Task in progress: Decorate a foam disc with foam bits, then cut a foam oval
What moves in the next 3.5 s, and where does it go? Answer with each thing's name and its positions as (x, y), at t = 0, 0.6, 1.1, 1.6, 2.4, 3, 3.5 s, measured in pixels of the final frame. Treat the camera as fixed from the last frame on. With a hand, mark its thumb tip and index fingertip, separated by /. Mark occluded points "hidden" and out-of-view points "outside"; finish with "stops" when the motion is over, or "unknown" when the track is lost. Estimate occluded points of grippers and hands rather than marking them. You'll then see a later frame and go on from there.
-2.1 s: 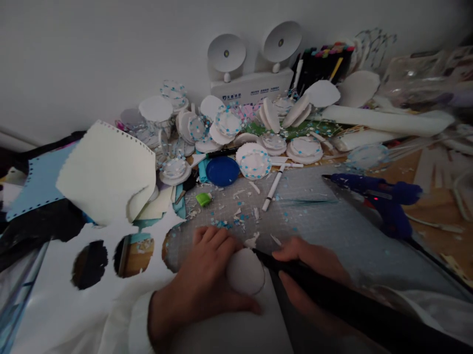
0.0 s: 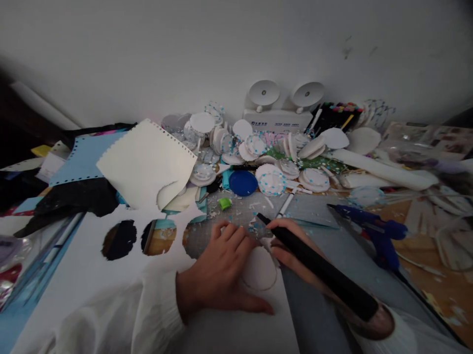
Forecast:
black craft knife: (319, 266) (312, 282) (318, 268) (365, 309) (332, 311) (325, 314) (320, 312)
small white foam offcut: (267, 242) (271, 244) (297, 226) (276, 238) stops
right hand: (272, 246)/(271, 229) (272, 251)/(282, 237) (296, 235)/(302, 220) (317, 258)/(315, 250) (287, 267)/(279, 263) (290, 279)/(281, 271) (291, 281)/(281, 271)

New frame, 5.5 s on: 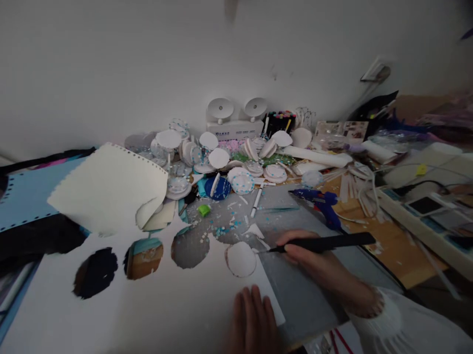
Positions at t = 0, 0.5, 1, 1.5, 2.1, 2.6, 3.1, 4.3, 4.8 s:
black craft knife: hidden (303, 243) (310, 265) (303, 255) (301, 243) (285, 231) (287, 229) (304, 241) (295, 265)
white foam sheet with oval holes: (144, 303) (144, 303) (144, 303) (144, 303) (144, 303) (144, 303) (144, 303) (137, 295) (136, 300)
left hand: (275, 322)/(266, 300) (277, 310)/(266, 302) (274, 308)/(266, 303) (268, 304)/(264, 305) (271, 311)/(266, 301) (270, 308)/(265, 301) (278, 307)/(268, 300) (248, 268)/(237, 233) (257, 279)/(242, 248)

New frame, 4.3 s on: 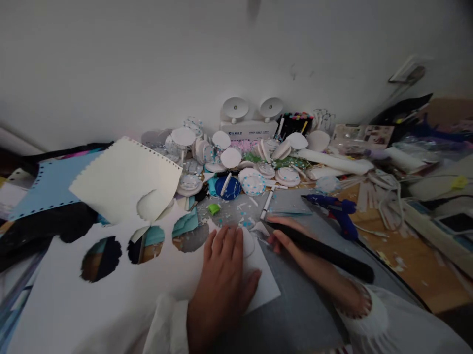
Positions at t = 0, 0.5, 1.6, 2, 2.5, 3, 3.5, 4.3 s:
black craft knife: (318, 249) (307, 273) (329, 293) (326, 303) (320, 304) (315, 305) (308, 310) (306, 315)
left hand: (256, 271)/(247, 234) (265, 283)/(251, 250) (270, 298)/(252, 253) (273, 296)/(254, 254) (273, 294)/(253, 254) (273, 295)/(254, 252) (271, 294)/(253, 252) (269, 293)/(254, 252)
right hand: (276, 231)/(268, 220) (268, 250)/(264, 234) (278, 256)/(269, 258) (276, 260)/(267, 258) (277, 267)/(268, 263) (275, 268)/(266, 263) (275, 277)/(269, 268) (272, 279)/(267, 270)

